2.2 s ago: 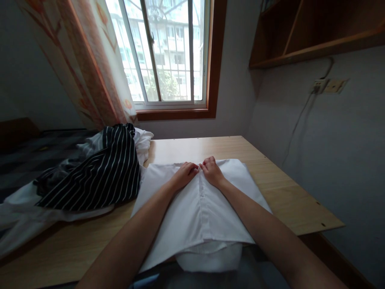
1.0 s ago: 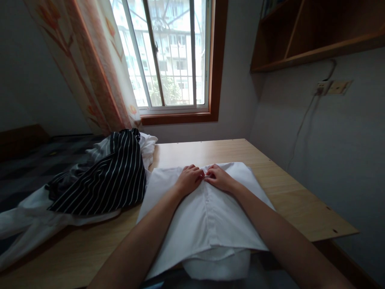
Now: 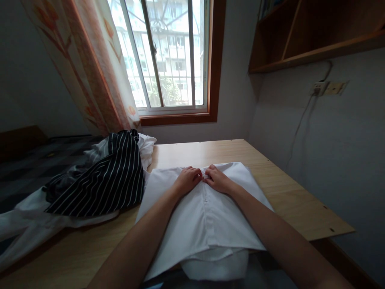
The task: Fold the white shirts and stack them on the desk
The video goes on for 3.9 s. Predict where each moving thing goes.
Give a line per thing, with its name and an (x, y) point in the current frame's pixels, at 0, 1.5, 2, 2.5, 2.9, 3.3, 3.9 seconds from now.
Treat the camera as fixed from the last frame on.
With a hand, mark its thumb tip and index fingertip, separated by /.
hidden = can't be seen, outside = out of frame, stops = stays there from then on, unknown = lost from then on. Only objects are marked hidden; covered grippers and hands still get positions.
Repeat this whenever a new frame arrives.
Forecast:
left hand: (201, 177)/(201, 179) (205, 187)/(201, 194) (207, 195)/(201, 194) (210, 196)/(199, 193) (211, 197)/(199, 193) (210, 198)/(197, 193) (205, 187)/(204, 191)
right hand: (204, 180)/(206, 179) (208, 169)/(211, 172) (210, 167)/(215, 169) stops

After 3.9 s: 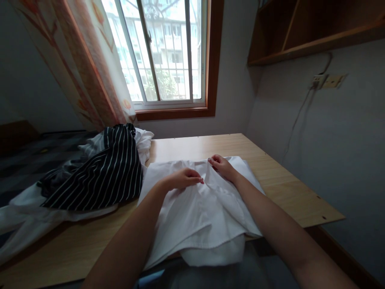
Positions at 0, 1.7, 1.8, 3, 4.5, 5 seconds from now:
white button-up shirt: (205, 205) (202, 177) (202, 177) (202, 173) (214, 167) (201, 156)
left hand: (203, 180)/(202, 184) (172, 209)/(172, 206) (176, 204)/(171, 206) (180, 158)/(181, 160) (221, 193)/(216, 168) (196, 166)/(181, 140)
right hand: (208, 160)/(211, 163) (245, 196)/(240, 193) (242, 196)/(238, 194) (223, 155)/(234, 149) unknown

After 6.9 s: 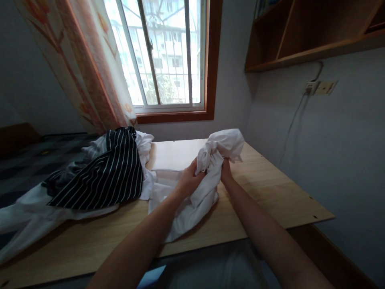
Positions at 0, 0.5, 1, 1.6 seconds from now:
white button-up shirt: (206, 175) (152, 173) (92, 172) (100, 176)

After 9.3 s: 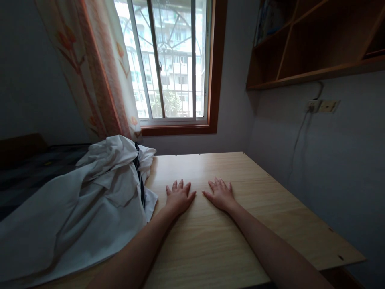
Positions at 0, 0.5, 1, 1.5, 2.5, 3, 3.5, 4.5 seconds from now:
white button-up shirt: (90, 209) (90, 209) (90, 209) (90, 209) hidden hidden (196, 220) (199, 220)

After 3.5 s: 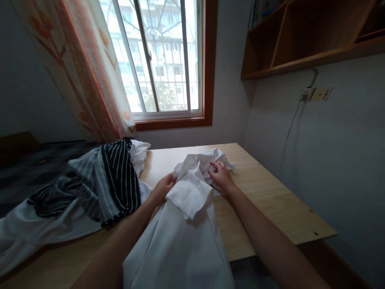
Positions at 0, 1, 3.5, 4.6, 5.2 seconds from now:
white button-up shirt: (188, 209) (191, 209) (199, 180) (196, 173) (210, 217)
left hand: (179, 179)/(182, 177) (193, 181)/(185, 184) (146, 157)/(140, 148) (169, 184)/(171, 188) (143, 279)/(166, 258)
right hand: (210, 171)/(210, 163) (219, 174)/(215, 167) (225, 161)/(226, 150) (226, 161)/(228, 168) (249, 187)/(248, 191)

